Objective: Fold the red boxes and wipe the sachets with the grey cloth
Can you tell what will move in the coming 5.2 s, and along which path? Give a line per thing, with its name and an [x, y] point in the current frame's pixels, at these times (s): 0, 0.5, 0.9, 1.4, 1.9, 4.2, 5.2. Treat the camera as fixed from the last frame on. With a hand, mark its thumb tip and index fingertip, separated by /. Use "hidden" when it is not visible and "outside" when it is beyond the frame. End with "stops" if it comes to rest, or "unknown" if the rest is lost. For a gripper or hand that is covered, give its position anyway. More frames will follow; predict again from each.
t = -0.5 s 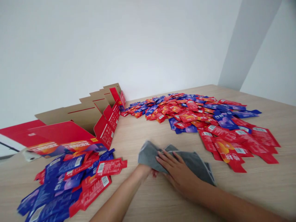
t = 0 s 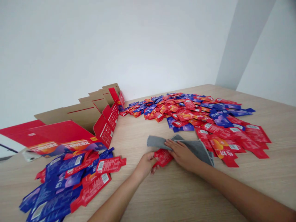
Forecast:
grey cloth: [185, 148] [174, 156] [186, 146] [185, 146] [185, 150] [181, 146] [184, 154]
red sachet: [163, 157] [160, 147] [116, 148] [109, 151] [102, 155] stops
red sachet: hidden hidden hidden hidden hidden [150, 130] [169, 144]
left hand: [158, 158]/[161, 162] [152, 167]/[157, 167] [104, 160]/[112, 150] [113, 154]/[119, 146] [163, 117]/[160, 112] unknown
right hand: [170, 151]/[163, 144] [165, 170]/[155, 160] [173, 151]/[167, 144] [173, 153]/[165, 144] [168, 162]/[160, 153] [170, 153]/[164, 146] [168, 158]/[162, 148]

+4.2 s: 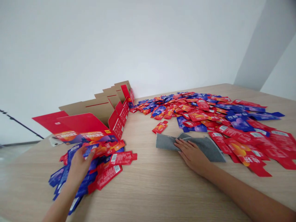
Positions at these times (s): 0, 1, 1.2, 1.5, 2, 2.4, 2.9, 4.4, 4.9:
grey cloth: [192, 146] [194, 153] [200, 152] [207, 145] [191, 157] [202, 147] [208, 146] [197, 152] [190, 154]
red sachet: [160, 128] [180, 142] [176, 154] [179, 144] [183, 150] [186, 155] [131, 144] [139, 141] [139, 141]
right hand: [179, 151]/[173, 144] [177, 156]/[171, 145] [180, 152]/[176, 143] [186, 141]/[182, 138] [172, 163]/[167, 150] [181, 145]/[177, 139] [185, 143]/[183, 137] [177, 154]/[172, 141] [175, 159]/[168, 148]

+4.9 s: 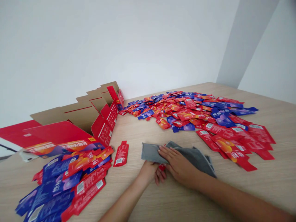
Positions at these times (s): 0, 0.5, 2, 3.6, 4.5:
grey cloth: [180, 156] [181, 159] [196, 139] [181, 147] [193, 155]
red sachet: [162, 123] [162, 123] [165, 123] [156, 159] [115, 133]
right hand: [167, 163]/[159, 151] [166, 167]/[159, 155] [185, 134]/[178, 134] [168, 159]/[161, 148] [172, 169]/[161, 161]

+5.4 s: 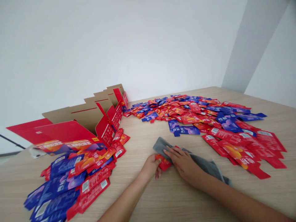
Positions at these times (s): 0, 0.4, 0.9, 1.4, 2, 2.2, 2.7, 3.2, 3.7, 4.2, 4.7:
grey cloth: [192, 160] [199, 156] [195, 165] [203, 158] [201, 150] [195, 162] [193, 161] [187, 166] [201, 158] [203, 153] [194, 159]
red sachet: [164, 161] [169, 159] [171, 154] [123, 149] stops
blue sachet: [174, 126] [174, 126] [174, 126] [174, 126] [168, 130] [166, 165] [166, 167] [142, 149] [124, 135] stops
left hand: [164, 158]/[164, 161] [161, 158]/[164, 161] [164, 167]/[166, 168] [151, 154]/[148, 143] [163, 138]/[165, 133] [158, 168]/[163, 165] [160, 172]/[166, 169] unknown
right hand: [174, 165]/[161, 155] [181, 154]/[170, 146] [176, 171]/[162, 160] [182, 149]/[174, 141] [196, 137]/[193, 127] [177, 159]/[167, 150] [174, 161]/[165, 155] [172, 172]/[159, 162] [181, 155]/[173, 148] [197, 135]/[193, 131] [177, 162]/[165, 154]

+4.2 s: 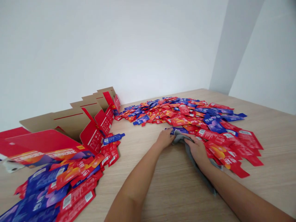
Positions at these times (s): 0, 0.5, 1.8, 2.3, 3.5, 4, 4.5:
grey cloth: [191, 155] [183, 162] [183, 160] [189, 156] [180, 167] [189, 158] [180, 165]
blue sachet: [178, 131] hidden [160, 155] [109, 155] [116, 152] stops
blue sachet: [141, 120] [141, 120] [141, 120] [141, 120] [155, 176] [163, 160] [158, 164]
left hand: [174, 136]/[174, 129] [157, 175]/[153, 168] [161, 154]/[161, 159] [123, 153]/[130, 158] [155, 180]/[154, 171] [161, 168]/[157, 161] [152, 156]/[156, 167]
right hand: [185, 137]/[182, 133] [167, 166]/[155, 159] [166, 161]/[156, 151] [170, 154]/[163, 147] [162, 165]/[153, 158] [169, 154]/[163, 149] [163, 164]/[154, 155]

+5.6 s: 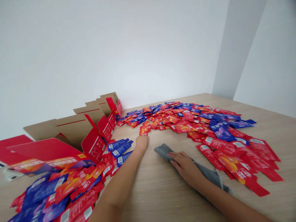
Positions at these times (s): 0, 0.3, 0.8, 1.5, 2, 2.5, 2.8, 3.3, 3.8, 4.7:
grey cloth: [195, 166] [197, 168] [201, 169] [188, 184] [198, 169] [195, 167] [199, 168] [186, 178] [197, 169] [199, 167]
red sachet: [145, 129] [167, 166] [168, 177] [167, 165] [103, 152] [108, 155] stops
red sachet: hidden [147, 128] [147, 128] [147, 128] [147, 128] [148, 125] [150, 130] [165, 162] [164, 175] [145, 164]
left hand: [146, 140]/[147, 140] [158, 164]/[162, 167] [165, 179]/[162, 177] [152, 189]/[155, 191] [97, 157]/[94, 152] [151, 131]/[147, 128] [149, 139]/[150, 140] [165, 181]/[164, 179] [162, 183]/[160, 183] [130, 165]/[137, 159]
right hand: [172, 160]/[166, 155] [174, 163]/[166, 153] [173, 168]/[166, 160] [167, 178]/[158, 171] [174, 166]/[168, 160] [172, 167]/[166, 158] [174, 160]/[167, 155] [165, 182]/[154, 173] [171, 169]/[164, 161] [174, 166]/[168, 158]

